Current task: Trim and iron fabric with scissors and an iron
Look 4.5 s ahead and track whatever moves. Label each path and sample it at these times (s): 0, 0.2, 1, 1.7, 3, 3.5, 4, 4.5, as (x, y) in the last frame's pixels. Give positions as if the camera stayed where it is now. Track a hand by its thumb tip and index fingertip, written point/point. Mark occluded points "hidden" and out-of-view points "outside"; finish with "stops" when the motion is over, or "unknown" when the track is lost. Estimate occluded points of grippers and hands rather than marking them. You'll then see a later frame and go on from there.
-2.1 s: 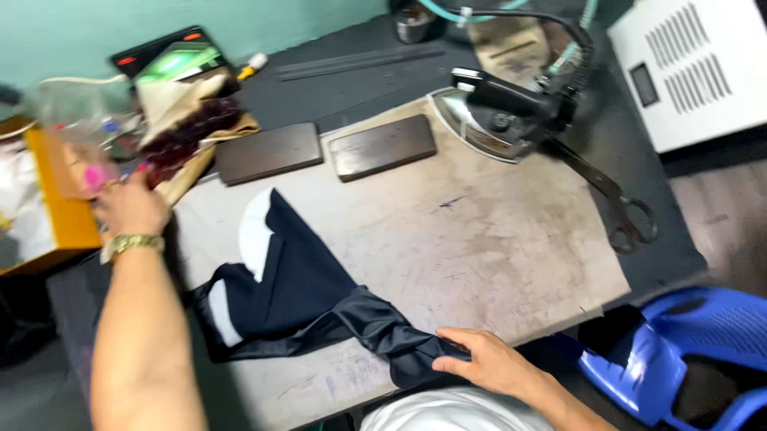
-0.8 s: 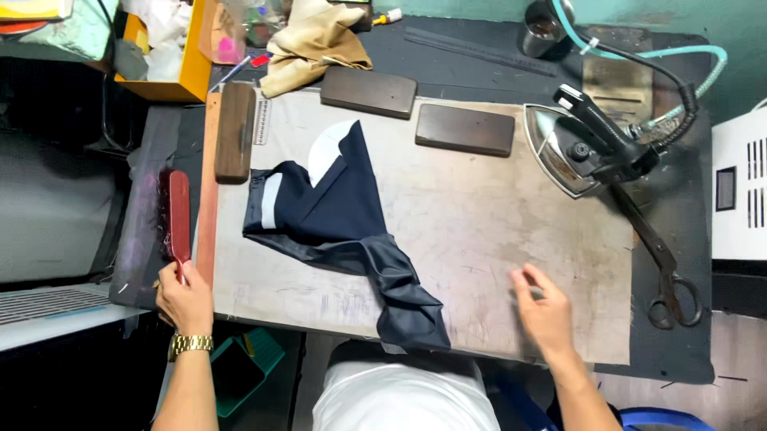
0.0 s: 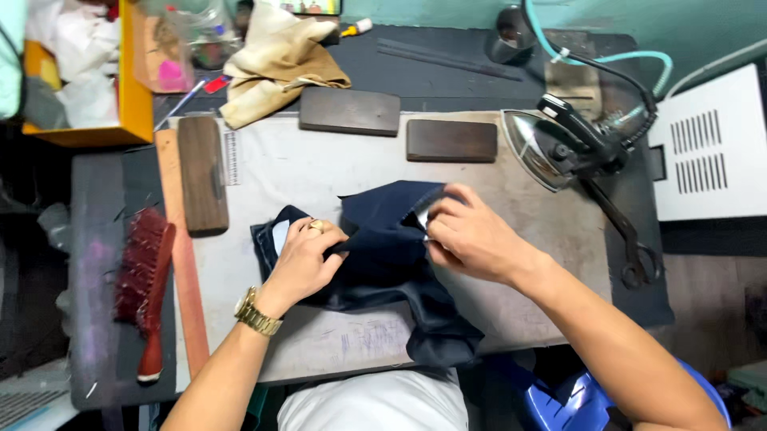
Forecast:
navy fabric piece with lining: (378, 257) (390, 262) (434, 261) (410, 246) (401, 243) (405, 237) (412, 242) (412, 242)
dark wooden block: (452, 140) (452, 140) (452, 140) (452, 140) (452, 140) (452, 140) (466, 132) (479, 254)
left hand: (343, 254)/(346, 242) (351, 224)/(361, 212) (360, 215)/(354, 183) (417, 288)/(421, 268) (496, 344)/(495, 306) (299, 230)/(291, 222) (467, 157)/(471, 120) (493, 276)/(481, 260)
right hand: (425, 242)/(438, 239) (478, 265)/(484, 247) (565, 211)/(564, 195) (531, 247)/(528, 241) (494, 276)/(490, 272) (478, 304)/(475, 298) (594, 189)/(599, 176) (586, 143)/(583, 124)

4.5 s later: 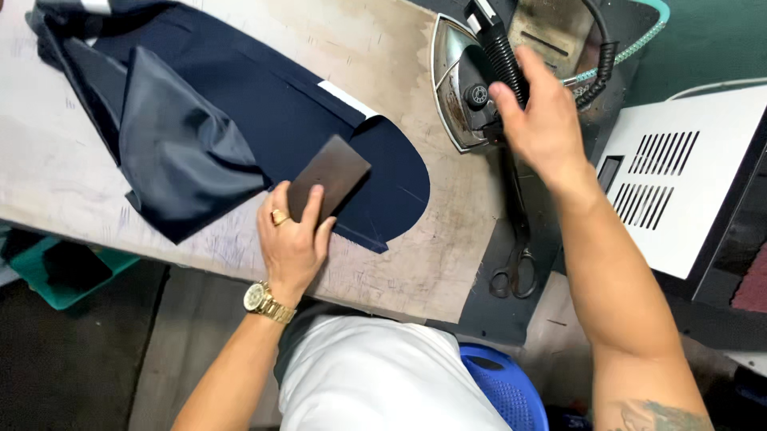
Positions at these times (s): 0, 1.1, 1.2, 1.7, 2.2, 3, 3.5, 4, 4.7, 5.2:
dark wooden block: (326, 182) (193, 274) (192, 270) (195, 257) (134, 269) (46, 166) (58, 162) (53, 162) (61, 163) (59, 161)
steam iron: (482, 86) (333, 189) (332, 192) (358, 226) (390, 243) (318, 153) (348, 199) (345, 214) (326, 217) (350, 237)
left hand: (330, 214)/(317, 187) (231, 289)/(192, 282) (229, 287)/(190, 278) (235, 277)/(194, 269) (185, 288)/(134, 285) (90, 196)/(40, 181) (98, 192)/(50, 179) stops
right hand: (496, 87)/(506, 58) (307, 223)/(328, 193) (305, 224)/(328, 194) (334, 267)/(353, 238) (363, 270)/(376, 241) (275, 137)/(310, 116) (313, 213)/(341, 189) (308, 237)/(335, 213) (273, 251)/(302, 222) (305, 258)/(335, 234)

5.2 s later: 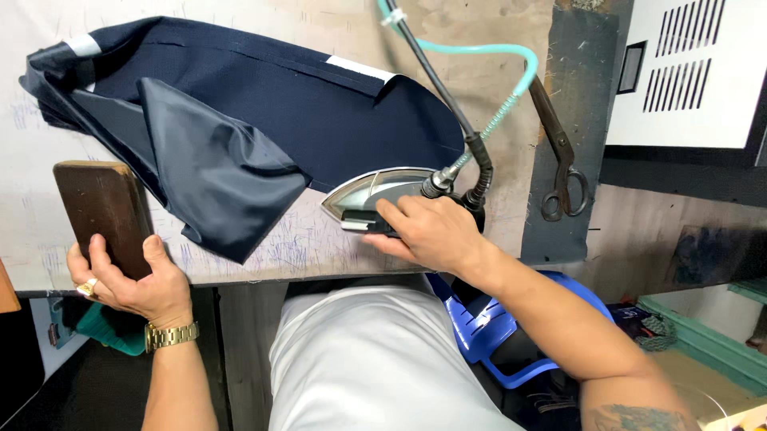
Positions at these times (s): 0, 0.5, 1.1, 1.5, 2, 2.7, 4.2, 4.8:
navy fabric piece with lining: (246, 126) (246, 126) (246, 126) (246, 126) (246, 126) (246, 126) (212, 55) (213, 140)
dark wooden block: (104, 220) (150, 208) (338, 169) (409, 197) (430, 201) (416, 171) (488, 187) (488, 187)
steam iron: (398, 207) (401, 181) (491, 170) (524, 127) (540, 65) (541, 35) (532, 51) (532, 51)
left hand: (146, 235)/(99, 238) (204, 236)/(147, 230) (368, 196)/(344, 181) (431, 224)/(414, 205) (439, 229)/(437, 202) (443, 201)/(423, 176) outside (132, 185)/(141, 165)
right hand: (367, 240)/(388, 209) (379, 179)/(408, 155) (481, 158)/(501, 141) (517, 108)/(533, 91) (528, 26)/(533, 32) outside (415, 91)/(431, 74) (424, 242)/(438, 233)

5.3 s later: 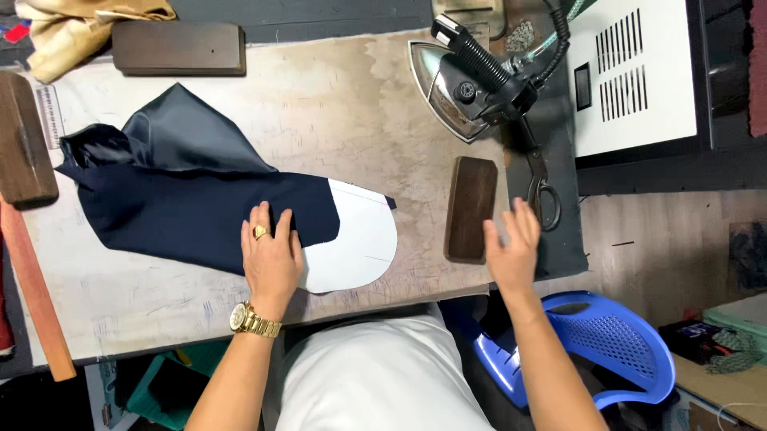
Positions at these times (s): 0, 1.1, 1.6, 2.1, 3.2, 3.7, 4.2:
navy fabric piece with lining: (228, 204) (238, 203) (243, 213) stops
large tailor's scissors: (536, 170) (438, 268) (395, 248) (393, 248) (396, 246) (470, 249) (542, 194)
left hand: (290, 234)/(287, 212) (384, 248)/(379, 245) (381, 247)/(378, 242) (381, 247)/(376, 241) (383, 247)/(379, 243) (400, 233)/(406, 207) (417, 320)/(420, 318)
right hand: (488, 222)/(500, 211) (454, 318)/(448, 323) (412, 303)/(412, 298) (410, 308)/(413, 300) (410, 306)/(420, 304) (480, 305)/(472, 289) (528, 226)/(552, 211)

